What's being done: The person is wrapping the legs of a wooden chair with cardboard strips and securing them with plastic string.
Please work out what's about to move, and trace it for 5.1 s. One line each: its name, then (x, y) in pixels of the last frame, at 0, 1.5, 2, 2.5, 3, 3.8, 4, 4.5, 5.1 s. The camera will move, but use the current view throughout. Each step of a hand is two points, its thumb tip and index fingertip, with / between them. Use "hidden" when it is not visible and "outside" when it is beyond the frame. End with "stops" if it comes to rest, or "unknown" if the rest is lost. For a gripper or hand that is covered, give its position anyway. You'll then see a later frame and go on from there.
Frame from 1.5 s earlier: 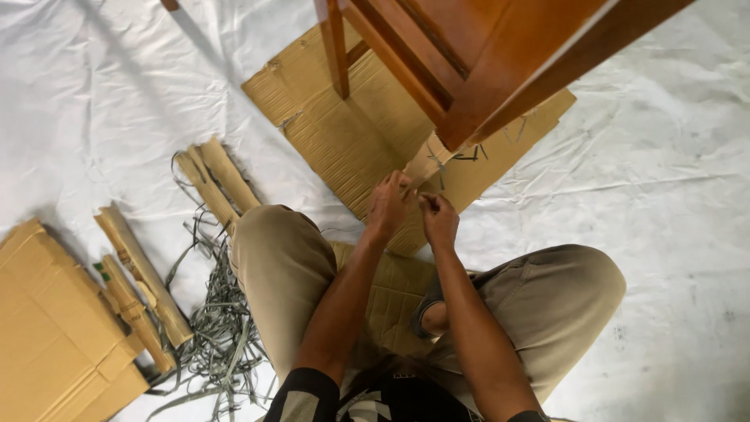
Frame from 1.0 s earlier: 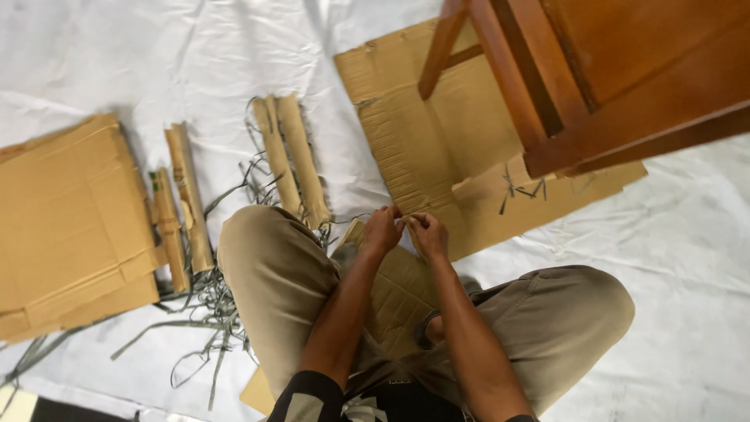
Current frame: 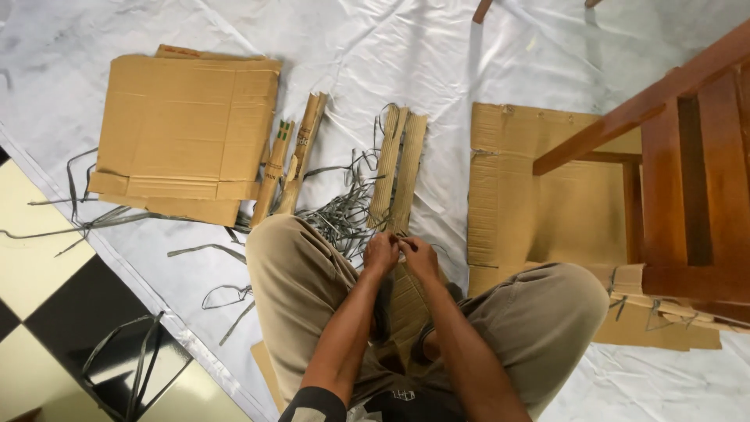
dark grey plastic string piece: hidden hidden hidden hidden (373, 239) (374, 217) (385, 215) (416, 230) (508, 268)
left hand: (396, 244)/(396, 243) (372, 227)/(364, 219) (382, 231)/(382, 224) (369, 242)/(368, 247) (370, 241)/(370, 242) (366, 208)/(376, 214) (377, 202)/(386, 204) (409, 200)/(414, 202) (502, 278)/(499, 281)
right hand: (401, 243)/(401, 240) (393, 240)/(393, 238) (388, 223)/(394, 228) (378, 227)/(382, 218) (376, 228)/(373, 217) (376, 206)/(374, 212) (390, 213)/(388, 226) (424, 239)/(422, 249) (514, 262)/(507, 261)

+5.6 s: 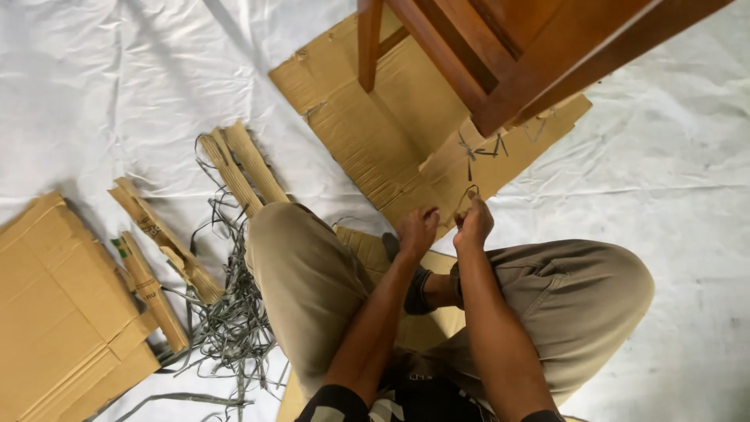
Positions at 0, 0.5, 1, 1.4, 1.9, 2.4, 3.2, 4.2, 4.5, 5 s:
dark grey plastic string piece: (462, 199) (486, 184) (478, 171) (441, 144) (451, 165) (450, 170) (442, 171) (447, 167) stops
left hand: (437, 214)/(437, 211) (445, 170)/(432, 140) (440, 148)/(453, 114) (438, 147)/(436, 144) (437, 162)/(433, 160) (442, 164)/(438, 163) (450, 169)/(445, 172) (453, 184)/(451, 179) (440, 181)/(442, 173) (443, 177)/(444, 175)
right hand: (476, 194)/(471, 192) (507, 167)/(504, 162) (473, 141)/(471, 141) (472, 147)/(472, 149) (473, 165)/(468, 168) (464, 174)/(463, 176) (439, 186)/(435, 186) (448, 161)/(452, 157) (451, 158)/(453, 159) (454, 164)/(451, 157)

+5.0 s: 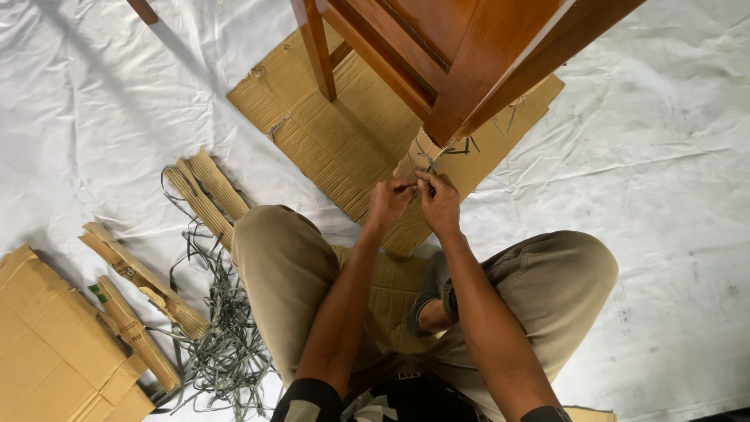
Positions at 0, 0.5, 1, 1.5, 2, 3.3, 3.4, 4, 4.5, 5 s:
left hand: (412, 191)/(413, 189) (410, 175)/(407, 182) (406, 168)/(412, 174) (410, 190)/(412, 180) (404, 178)/(403, 179) (415, 185)/(415, 180) (419, 181)/(417, 174) (417, 195)/(417, 188) (414, 196)/(412, 186) (394, 162)/(410, 172)

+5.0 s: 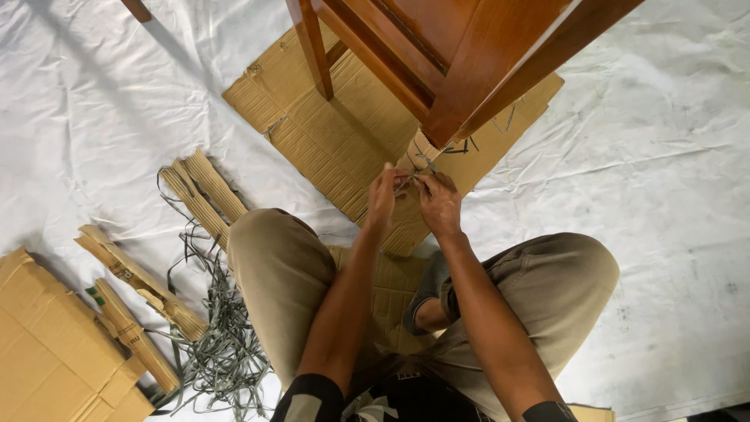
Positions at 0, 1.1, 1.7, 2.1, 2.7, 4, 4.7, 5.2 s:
dark grey plastic string piece: (411, 177) (417, 170) (415, 172) (416, 170) (421, 171) (415, 156) stops
left hand: (391, 163)/(408, 173) (412, 171)/(416, 176) (411, 182)/(410, 178) (406, 176)/(405, 175) (412, 176)/(409, 175) (414, 193)/(415, 169) (349, 218)/(348, 204) (283, 261)/(277, 255)
right hand: (416, 179)/(415, 178) (420, 178)/(417, 172) (416, 182)/(414, 177) (423, 178)/(423, 183) (431, 171)/(429, 173) (459, 164)/(447, 160) (378, 199)/(372, 200) (299, 231)/(299, 232)

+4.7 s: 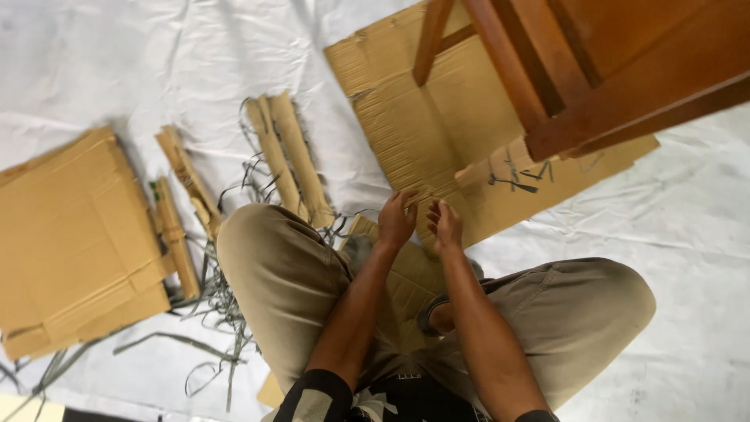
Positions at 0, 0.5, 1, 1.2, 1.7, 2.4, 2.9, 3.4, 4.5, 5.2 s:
dark grey plastic string piece: hidden hidden (295, 230) (300, 231) (294, 192) (339, 187) (389, 193) (413, 213) (498, 211) (476, 183)
left hand: (413, 206)/(417, 193) (333, 224)/(329, 216) (306, 237)/(301, 229) (311, 236)/(305, 233) (296, 195)/(294, 193) (336, 180)/(333, 184) (369, 167)/(366, 174) (398, 159)/(398, 168) (476, 164)/(496, 143) (461, 173)/(461, 170)
right hand: (442, 199)/(434, 199) (356, 202)/(355, 203) (344, 212)/(345, 211) (346, 214)/(346, 212) (338, 208)/(337, 205) (351, 195)/(348, 197) (405, 200)/(407, 207) (443, 232)/(446, 232) (503, 173)/(501, 180) (493, 190)/(490, 197)

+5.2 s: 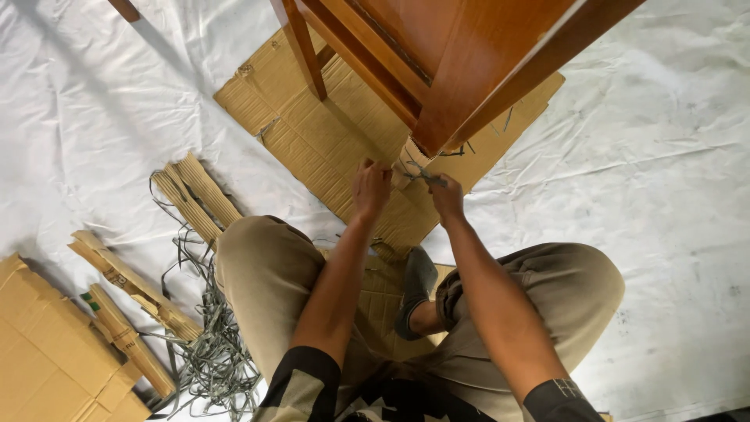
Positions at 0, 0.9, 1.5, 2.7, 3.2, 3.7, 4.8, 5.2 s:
dark grey plastic string piece: (408, 176) (402, 197) (403, 200) (399, 200) (400, 198) (399, 197) (404, 198) (405, 194)
left hand: (389, 173)/(389, 169) (404, 195)/(402, 197) (404, 204)/(402, 201) (399, 210)/(400, 205) (400, 203)/(397, 201) (385, 186)/(399, 190) (404, 207)/(403, 201) (395, 197)/(395, 194)
right hand: (428, 177)/(428, 183) (406, 216)/(403, 217) (406, 200)/(406, 196) (404, 203)/(400, 197) (405, 204)/(401, 198) (401, 200)/(401, 199) (408, 206)/(405, 199) (420, 200)/(421, 198)

